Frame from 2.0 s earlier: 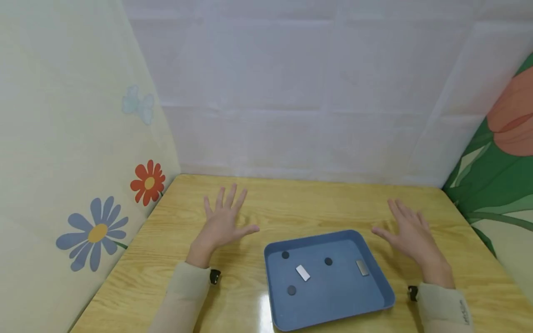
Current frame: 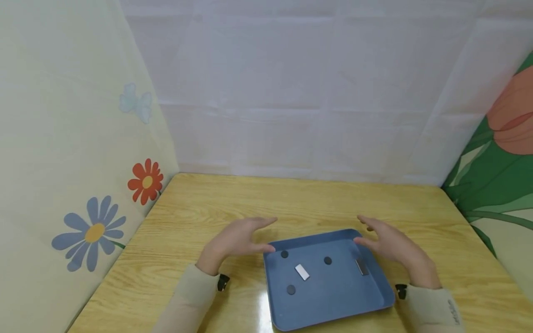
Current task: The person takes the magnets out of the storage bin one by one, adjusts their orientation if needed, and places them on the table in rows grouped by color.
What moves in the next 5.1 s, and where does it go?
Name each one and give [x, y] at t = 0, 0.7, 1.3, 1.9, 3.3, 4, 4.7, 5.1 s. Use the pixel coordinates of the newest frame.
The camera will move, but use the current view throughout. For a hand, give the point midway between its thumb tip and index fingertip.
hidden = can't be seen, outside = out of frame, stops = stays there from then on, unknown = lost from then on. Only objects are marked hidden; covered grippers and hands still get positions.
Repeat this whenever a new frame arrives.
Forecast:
blue plastic tray: [328, 277] [328, 277] [327, 278] [326, 278] [317, 266] [317, 266] [317, 264] [314, 258]
round black magnet: [328, 260] [328, 260] [328, 260] [326, 260] [321, 253] [321, 253] [322, 252] [320, 247]
round black magnet: [291, 290] [291, 290] [291, 290] [288, 289] [281, 274] [281, 274] [281, 271] [280, 264]
round black magnet: [284, 253] [284, 253] [284, 253] [282, 253] [280, 242] [281, 242] [281, 239] [281, 234]
left hand: [267, 234] [268, 244] [267, 252] [264, 250] [259, 235] [258, 245] [259, 251] [261, 244]
right hand: [346, 228] [345, 235] [349, 240] [349, 240] [347, 238] [347, 241] [348, 245] [347, 240]

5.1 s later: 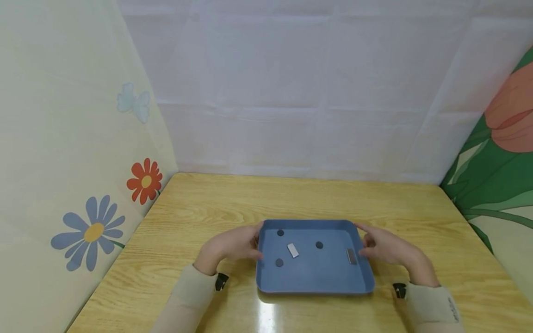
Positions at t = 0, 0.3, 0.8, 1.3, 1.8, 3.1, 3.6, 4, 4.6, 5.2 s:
blue plastic tray: [313, 256] [311, 251] [311, 244] [311, 239] [311, 238] [309, 229] [308, 224] stops
round black magnet: [319, 245] [317, 240] [317, 233] [317, 229] [316, 229] [315, 221] [315, 216] stops
round black magnet: [279, 263] [278, 256] [278, 249] [279, 244] [279, 244] [279, 233] [279, 228] stops
round black magnet: [280, 233] [280, 228] [279, 222] [280, 218] [281, 218] [281, 210] [281, 205] stops
left hand: [260, 243] [259, 235] [254, 226] [256, 223] [257, 243] [256, 234] [255, 230] [259, 229] stops
right hand: [346, 238] [345, 235] [344, 229] [346, 227] [349, 242] [344, 239] [342, 236] [341, 236] [341, 236] [338, 225]

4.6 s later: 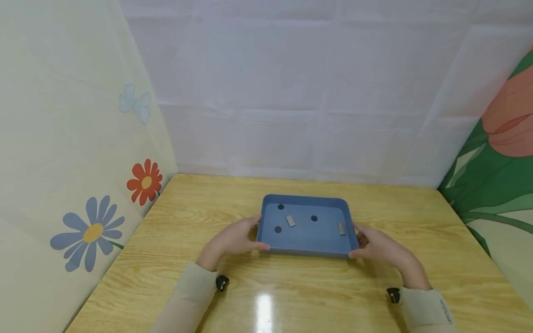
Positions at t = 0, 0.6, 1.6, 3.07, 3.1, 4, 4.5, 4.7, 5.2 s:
round black magnet: [314, 218] [314, 218] [314, 218] [312, 215] [312, 215] [304, 207] [299, 215] [295, 220] [291, 238]
right hand: [340, 238] [338, 227] [308, 211] [300, 217] [300, 216] [293, 211] [288, 219] [284, 225] [280, 242]

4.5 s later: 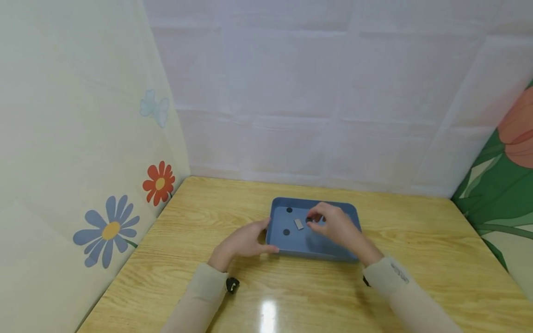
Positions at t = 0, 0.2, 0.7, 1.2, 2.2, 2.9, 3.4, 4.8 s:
round black magnet: [309, 220] [306, 225] [301, 242] [296, 262] [294, 275] stops
right hand: [297, 223] [294, 229] [290, 246] [284, 266] [282, 277] [283, 263] [287, 246] [284, 231]

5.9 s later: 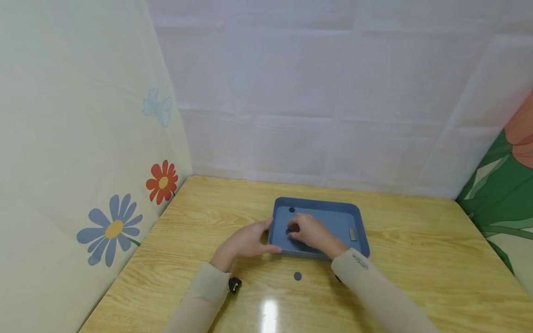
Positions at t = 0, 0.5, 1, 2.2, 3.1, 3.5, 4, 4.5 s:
round black magnet: [289, 232] [290, 231] [290, 224] [304, 233] [323, 257] [323, 268] [323, 280] [322, 278]
right hand: [278, 233] [277, 234] [278, 228] [293, 237] [312, 261] [312, 272] [311, 282] [310, 282]

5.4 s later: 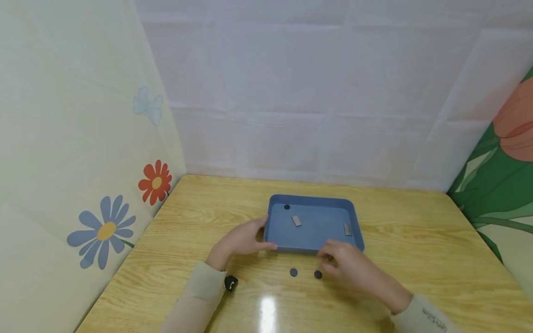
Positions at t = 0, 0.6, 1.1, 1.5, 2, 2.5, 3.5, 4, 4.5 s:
right hand: [311, 262] [311, 249] [306, 234] [300, 219] [293, 208] [285, 206] [276, 215] [276, 219] [276, 220]

